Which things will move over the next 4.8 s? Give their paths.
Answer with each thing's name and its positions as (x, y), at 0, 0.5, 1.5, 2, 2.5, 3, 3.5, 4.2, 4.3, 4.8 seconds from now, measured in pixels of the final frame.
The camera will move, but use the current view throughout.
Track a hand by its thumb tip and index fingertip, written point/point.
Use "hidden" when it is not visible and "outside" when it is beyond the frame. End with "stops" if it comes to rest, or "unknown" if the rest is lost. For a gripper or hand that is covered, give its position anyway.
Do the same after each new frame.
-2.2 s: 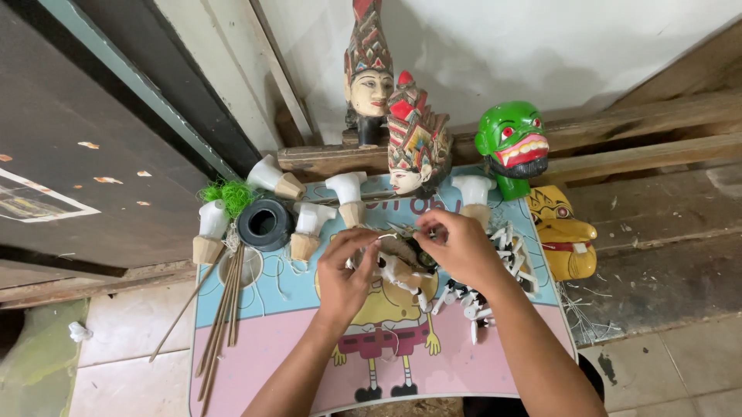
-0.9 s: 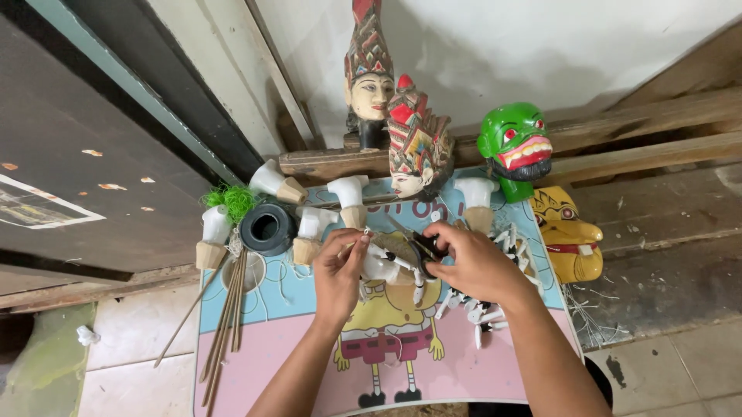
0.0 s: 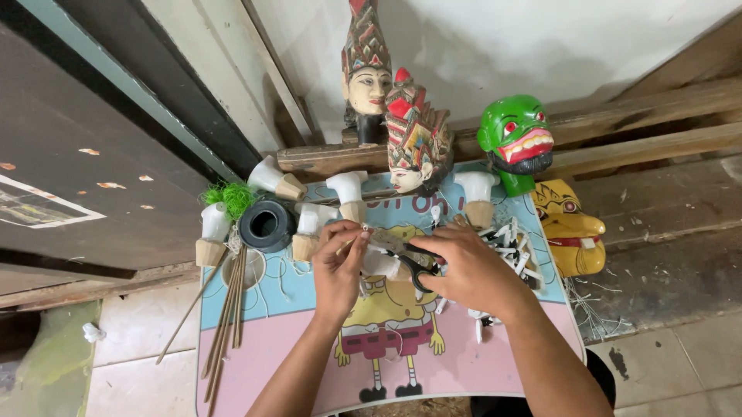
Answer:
black-handled scissors: (406, 254) (401, 255) (398, 258) (395, 260) (389, 255) (382, 255) (378, 252) (415, 214) (418, 213) (422, 237)
left hand: (365, 233)/(371, 230) (365, 234)/(370, 230) (367, 234)/(373, 229) (368, 234)/(375, 231) (377, 236)/(382, 229) (377, 240)/(383, 233) (373, 237)/(379, 232) (375, 235)/(379, 233) (374, 236)/(378, 234) (383, 241)/(380, 236)
right hand: (423, 276)/(407, 241) (415, 277)/(398, 238) (410, 277)/(396, 238) (405, 279)/(394, 240) (387, 269)/(392, 240) (379, 272)/(391, 242) (383, 271)/(389, 238) (415, 240)/(422, 210) (421, 239)/(431, 208) (429, 252)/(438, 237)

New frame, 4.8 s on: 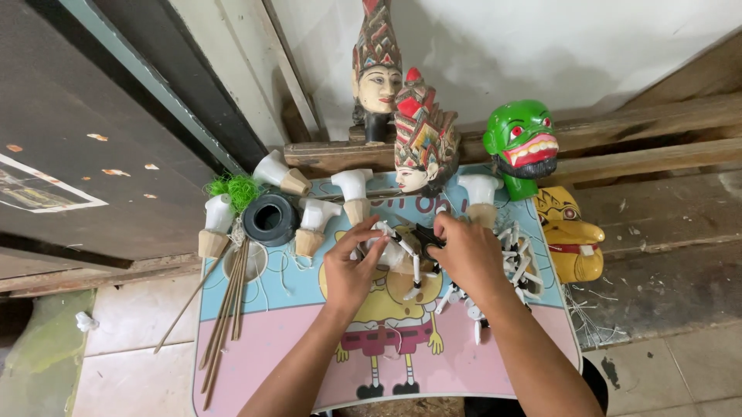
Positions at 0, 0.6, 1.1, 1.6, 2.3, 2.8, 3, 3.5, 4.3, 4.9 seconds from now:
white puppet torso with jointed arms: (392, 254) (386, 248) (395, 244) (406, 229) (405, 244) (401, 245) (403, 247) (409, 243) (395, 235) (352, 187)
left hand: (387, 239)/(385, 234) (382, 255)/(378, 225) (395, 255)/(382, 225) (341, 239)/(348, 208) (400, 291)/(365, 211) (402, 295)/(384, 247) (401, 292)/(389, 246) (390, 276)/(390, 227) (389, 270)/(378, 234) (358, 250)/(333, 198)
right hand: (432, 252)/(441, 238) (431, 249)/(427, 245) (393, 256)/(401, 237) (422, 229)/(415, 221) (425, 242)/(412, 228) (423, 244)/(412, 225) (427, 245)/(415, 225) (447, 249)/(435, 227) (418, 233)/(409, 212) (373, 174)/(366, 153)

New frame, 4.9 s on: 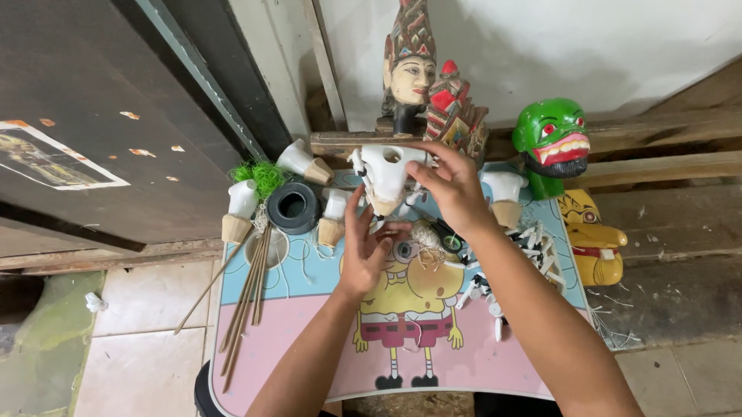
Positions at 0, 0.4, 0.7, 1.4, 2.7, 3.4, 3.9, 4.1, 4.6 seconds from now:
white puppet torso with jointed arms: (387, 176) (381, 156) (377, 155) (372, 156) (370, 155) (358, 154) (363, 150) stops
left hand: (387, 241)/(364, 187) (382, 238)/(354, 189) (382, 240)/(361, 189) (382, 235)/(373, 205) (396, 246)/(395, 205) (392, 242)/(390, 224) stops
right hand: (410, 164)/(403, 143) (402, 142)/(396, 123) (393, 142)/(389, 126) (384, 144)/(382, 127) (379, 142)/(381, 126) (370, 148)/(372, 130) (376, 144)/(377, 127) stops

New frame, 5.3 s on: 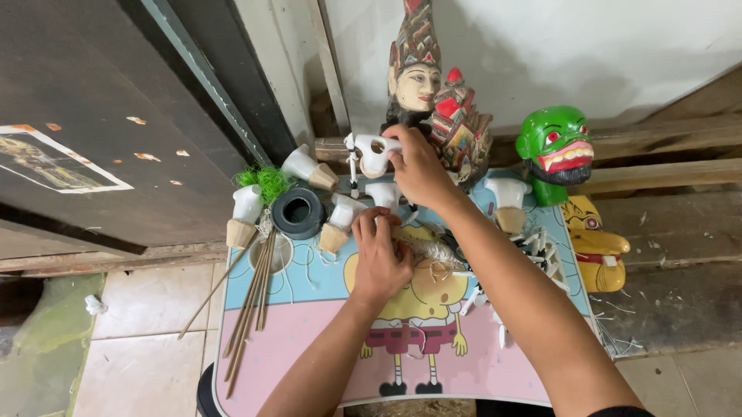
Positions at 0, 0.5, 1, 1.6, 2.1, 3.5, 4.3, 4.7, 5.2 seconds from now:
white puppet torso with jointed arms: (374, 155) (368, 159) (362, 159) (363, 159) (359, 163) (368, 161) stops
armless white puppet torso with wooden base: (384, 197) (384, 197) (384, 197) (384, 197) (384, 197) (384, 197) (384, 197) (383, 205) (379, 214)
armless white puppet torso with wooden base: (340, 220) (340, 220) (340, 220) (340, 220) (340, 220) (340, 220) (340, 220) (339, 230) (330, 251)
left hand: (399, 249)/(397, 228) (400, 250)/(398, 229) (400, 251)/(397, 228) (401, 251)/(397, 227) (406, 255)/(405, 210) (401, 251)/(404, 222) (397, 239)/(395, 206) (390, 247)/(380, 226) (391, 248)/(374, 230)
right hand: (391, 153)/(385, 135) (384, 160)/(379, 140) (370, 171)/(371, 142) (369, 171)/(364, 146) (349, 208)/(345, 187) (440, 196)/(424, 191) (484, 254)/(473, 251) stops

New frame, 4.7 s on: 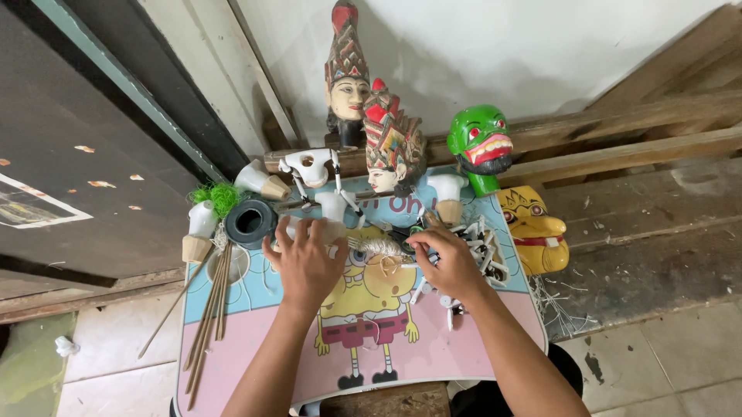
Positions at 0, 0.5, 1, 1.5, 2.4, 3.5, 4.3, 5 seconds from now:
armless white puppet torso with wooden base: (333, 210) (328, 217) (323, 226) (329, 241) (325, 247) (324, 253) stops
armless white puppet torso with wooden base: (286, 235) (275, 254) (272, 263) (269, 266) (281, 254) stops
left hand: (336, 246)/(325, 227) (335, 247)/(318, 232) (333, 254)/(319, 216) (336, 243)/(319, 228) (340, 233)/(309, 210) (324, 224)/(310, 211) (327, 189)/(310, 149) (316, 181)/(311, 151)

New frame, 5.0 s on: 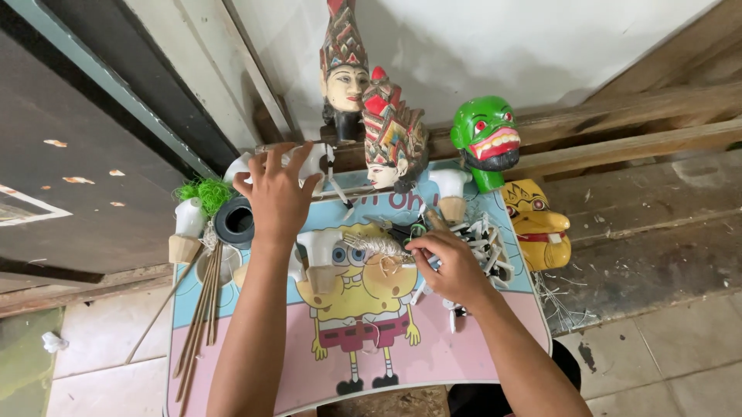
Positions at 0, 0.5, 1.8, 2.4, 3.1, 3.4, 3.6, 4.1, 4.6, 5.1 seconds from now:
left hand: (313, 179)/(307, 146) (317, 184)/(308, 151) (280, 210)/(292, 209) (283, 220)/(283, 227) (333, 238)/(319, 204) (351, 258)/(343, 228) (374, 277)/(377, 271) (390, 288)/(394, 290) (391, 286)/(400, 280) (404, 287)/(404, 264)
right hand: (413, 250)/(406, 248) (413, 250)/(406, 249) (414, 251)/(406, 250) (414, 251)/(406, 250) (415, 252)/(408, 252) (422, 249)/(413, 247) (432, 243)/(424, 241) (438, 283)/(436, 271) (420, 306)/(419, 293) (404, 272)/(408, 259)

